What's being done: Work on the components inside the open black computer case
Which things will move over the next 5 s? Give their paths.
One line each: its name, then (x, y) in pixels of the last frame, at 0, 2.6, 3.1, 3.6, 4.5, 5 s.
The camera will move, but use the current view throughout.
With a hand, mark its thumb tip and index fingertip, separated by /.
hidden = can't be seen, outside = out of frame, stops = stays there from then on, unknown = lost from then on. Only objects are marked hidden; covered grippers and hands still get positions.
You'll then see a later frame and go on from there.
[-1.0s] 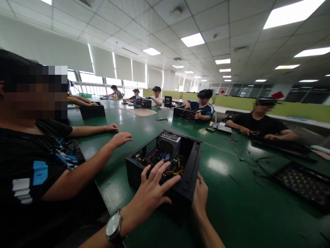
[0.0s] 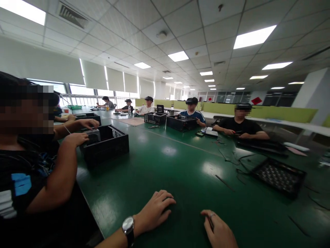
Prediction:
large black computer case with red graphics card: (181, 123) (181, 123) (181, 123) (181, 123) (165, 150) (152, 171)
CPU cooler with silver heatsink: hidden (164, 189) (156, 181) (157, 180) hidden hidden
left hand: (170, 212)/(177, 204) (159, 183)/(174, 188) (150, 170)/(166, 176) (148, 174)/(165, 173) (160, 237)/(181, 208) (122, 214)/(134, 207)
right hand: (207, 218)/(200, 215) (184, 195)/(184, 192) (163, 193)/(164, 189) (169, 187)/(163, 188) unknown

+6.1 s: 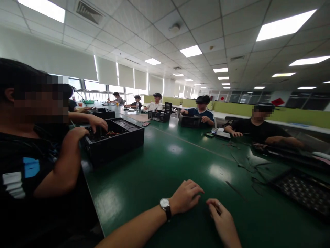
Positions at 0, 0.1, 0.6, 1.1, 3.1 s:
left hand: (199, 197)/(203, 193) (198, 195)/(201, 193) (195, 198)/(195, 197) (195, 171)/(196, 162) (156, 207)/(183, 211)
right hand: (209, 202)/(208, 204) (210, 201)/(208, 202) (211, 202)/(210, 201) (219, 205)/(216, 204) unknown

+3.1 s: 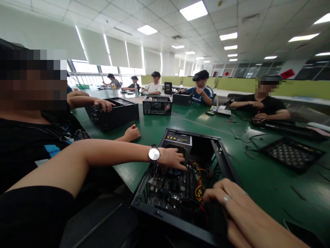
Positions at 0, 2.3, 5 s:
black computer case with vented side: (186, 186) (154, 144) (118, 116)
left hand: (164, 171)/(186, 172) (137, 159)/(145, 146) (178, 165)/(197, 159)

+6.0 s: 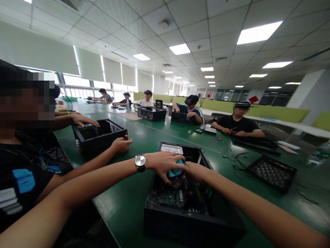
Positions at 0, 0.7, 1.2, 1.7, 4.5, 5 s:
black computer case with teal fan: (186, 193) (183, 193) (163, 159) (91, 145) stops
teal CPU cooler fan: (176, 169) (88, 141) stops
left hand: (171, 186)/(189, 172) (188, 202)/(202, 177) (155, 171)/(164, 160) (168, 171)/(176, 164) (160, 172)/(179, 167) (160, 172)/(179, 167)
right hand: (184, 175)/(181, 172) (226, 197)/(223, 197) (184, 165)/(182, 166) unknown

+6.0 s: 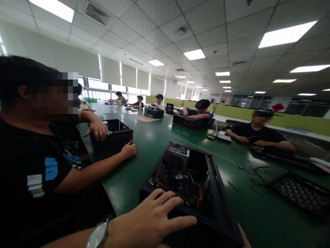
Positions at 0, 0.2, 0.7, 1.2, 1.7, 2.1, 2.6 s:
black computer case with vented side: (185, 192) (175, 172) (155, 150) (124, 137) stops
left hand: outside/(197, 213) (166, 193)/(177, 177) (164, 194)/(175, 184) (182, 183)/(187, 178) (184, 194)/(188, 191) (184, 196)/(188, 192) (184, 197)/(189, 192)
right hand: (229, 218)/(225, 209) (205, 188)/(201, 184) (175, 176)/(171, 172) (207, 206)/(201, 207) (204, 207)/(199, 204) (203, 209)/(197, 207) (202, 209)/(197, 208)

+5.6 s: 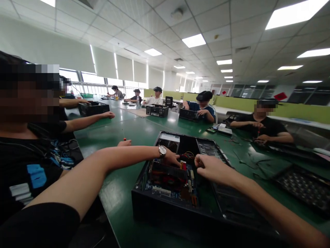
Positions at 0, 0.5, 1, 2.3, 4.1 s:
large black computer case with red graphics card: (190, 185) (190, 185) (190, 185) (153, 145) (116, 140)
black computer case with vented side: (192, 115) (192, 115) (192, 115) (192, 115) (194, 210)
CPU cooler with silver heatsink: hidden (166, 150) (175, 156) hidden hidden

